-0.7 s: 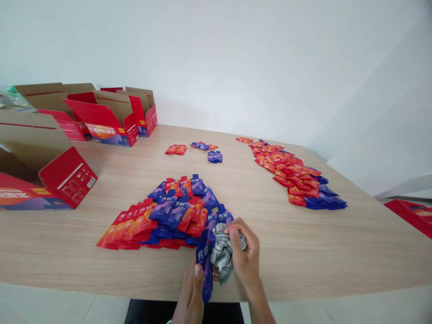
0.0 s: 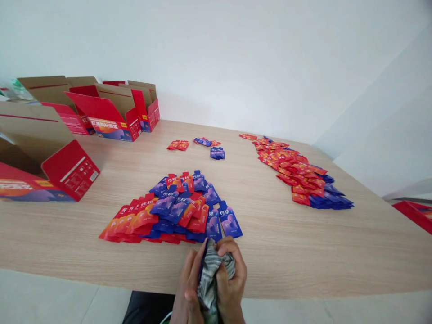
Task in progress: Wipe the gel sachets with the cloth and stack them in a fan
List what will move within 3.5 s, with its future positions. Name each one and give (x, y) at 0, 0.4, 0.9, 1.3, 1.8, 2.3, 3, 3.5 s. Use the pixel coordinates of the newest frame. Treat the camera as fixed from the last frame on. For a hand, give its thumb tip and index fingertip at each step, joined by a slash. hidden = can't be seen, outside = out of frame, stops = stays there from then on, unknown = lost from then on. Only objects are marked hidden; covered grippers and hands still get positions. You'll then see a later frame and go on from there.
grey striped cloth: (213, 277) (199, 283) (222, 280) (205, 290) (212, 291) (207, 288) (244, 318) (270, 312)
blue gel sachet: (203, 261) (201, 265) (199, 269) (188, 275) (195, 278) (188, 270) (150, 229) (165, 176)
right hand: (218, 258)/(217, 260) (205, 270)/(203, 268) (228, 244)/(227, 247) (207, 265)/(206, 269) (212, 270)/(212, 274) (210, 265)/(208, 268) (249, 300)/(245, 312) (278, 283)/(267, 288)

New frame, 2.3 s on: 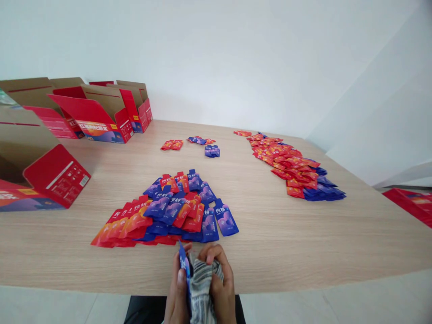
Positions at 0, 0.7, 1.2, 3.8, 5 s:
grey striped cloth: (203, 288) (239, 316) (265, 307) (244, 175) (206, 284)
blue gel sachet: (185, 270) (143, 231) (159, 176) (148, 181) (148, 181)
blue gel sachet: (216, 151) (216, 151) (216, 151) (227, 150) hidden
left hand: (179, 262)/(186, 250) (151, 216)/(147, 213) (167, 176)/(155, 183) unknown
right hand: (205, 265)/(204, 268) (244, 297)/(241, 309) (273, 278)/(263, 283) (240, 157)/(237, 158) (211, 279)/(201, 278)

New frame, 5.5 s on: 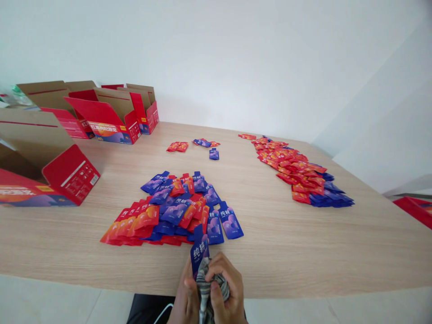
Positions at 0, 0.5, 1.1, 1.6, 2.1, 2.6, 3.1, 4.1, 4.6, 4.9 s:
grey striped cloth: (209, 288) (212, 287) (216, 281) (225, 285) (223, 284) (226, 293) (225, 294) (221, 303) (220, 302) (222, 294)
blue gel sachet: (199, 253) (200, 253) (197, 254) (210, 264) (210, 271) (210, 272) (210, 270) (205, 255) stops
left hand: (188, 280)/(208, 251) (196, 278)/(206, 259) (198, 255)/(197, 245) (202, 257)/(204, 245) (201, 263)/(205, 246) (200, 266)/(203, 247) (201, 265)/(205, 247) (199, 251)/(204, 238) stops
right hand: (217, 280)/(207, 284) (220, 273)/(210, 281) (223, 257)/(214, 266) (227, 245)/(224, 251) (226, 250)/(220, 256) (226, 255)/(219, 265) (228, 260)/(221, 272) (224, 260)/(218, 274) (217, 257)/(214, 272) (219, 252)/(216, 265)

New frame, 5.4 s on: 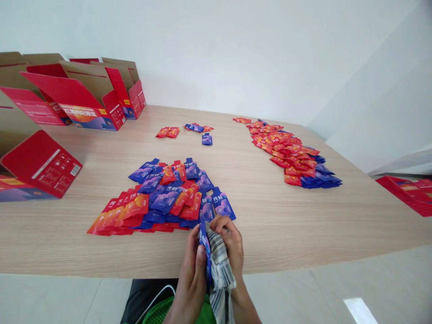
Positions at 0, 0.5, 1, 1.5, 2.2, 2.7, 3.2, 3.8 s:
grey striped cloth: (221, 270) (224, 292) (239, 198) (226, 187) (215, 156) (220, 159) (225, 163) (233, 279)
blue gel sachet: (205, 245) (196, 241) (210, 178) (201, 182) stops
blue gel sachet: (207, 140) (207, 140) (207, 140) (207, 140) (207, 140) (209, 143) (212, 146) (194, 221)
left hand: (197, 244)/(202, 226) (189, 235)/(186, 221) (197, 254)/(196, 232) (197, 254)/(202, 241) (188, 260)/(199, 259) (187, 259)/(198, 258) (190, 257)/(199, 261) (184, 241)/(200, 229)
right hand: (218, 228)/(214, 238) (200, 254)/(199, 262) (213, 176)/(225, 182) (202, 179)/(207, 180) (209, 144)/(214, 141) unknown

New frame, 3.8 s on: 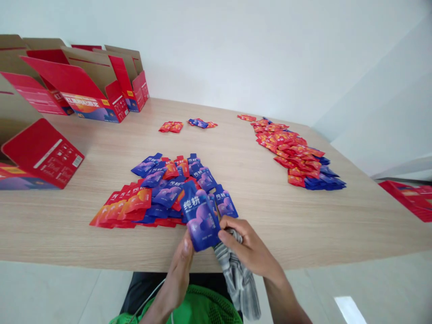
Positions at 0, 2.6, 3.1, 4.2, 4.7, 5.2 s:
grey striped cloth: (238, 277) (216, 249) (213, 256) (218, 245) (227, 275) (229, 275)
blue gel sachet: (200, 219) (197, 262) hidden (196, 245) (201, 250) (204, 237)
left hand: (188, 237)/(202, 226) (190, 252)/(202, 241) unknown
right hand: (218, 229)/(227, 240) (206, 219)/(198, 217) (201, 232)/(194, 230) (207, 222)/(200, 222) (220, 245)/(217, 244) (223, 257)/(217, 258)

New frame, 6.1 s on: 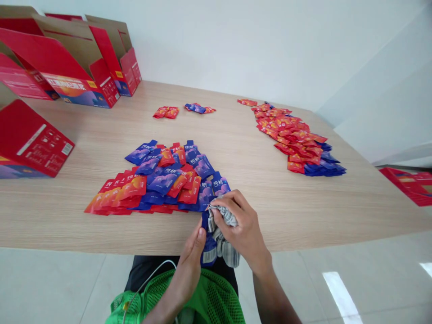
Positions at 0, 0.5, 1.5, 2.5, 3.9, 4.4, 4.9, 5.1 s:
grey striped cloth: (225, 234) (218, 240) (227, 272) (218, 190) hidden (190, 125) (226, 135) (235, 157)
blue gel sachet: (208, 238) (203, 235) (193, 225) (191, 167) stops
red-orange gel sachet: (171, 112) (171, 112) (171, 112) (171, 112) (171, 112) (171, 111) (207, 116) (213, 155)
left hand: (203, 229)/(207, 223) (199, 225)/(204, 219) (198, 221)/(176, 199) (195, 229)/(186, 201) unknown
right hand: (216, 209)/(209, 209) (211, 217)/(204, 217) (209, 236)/(210, 245) (190, 171)/(199, 178) unknown

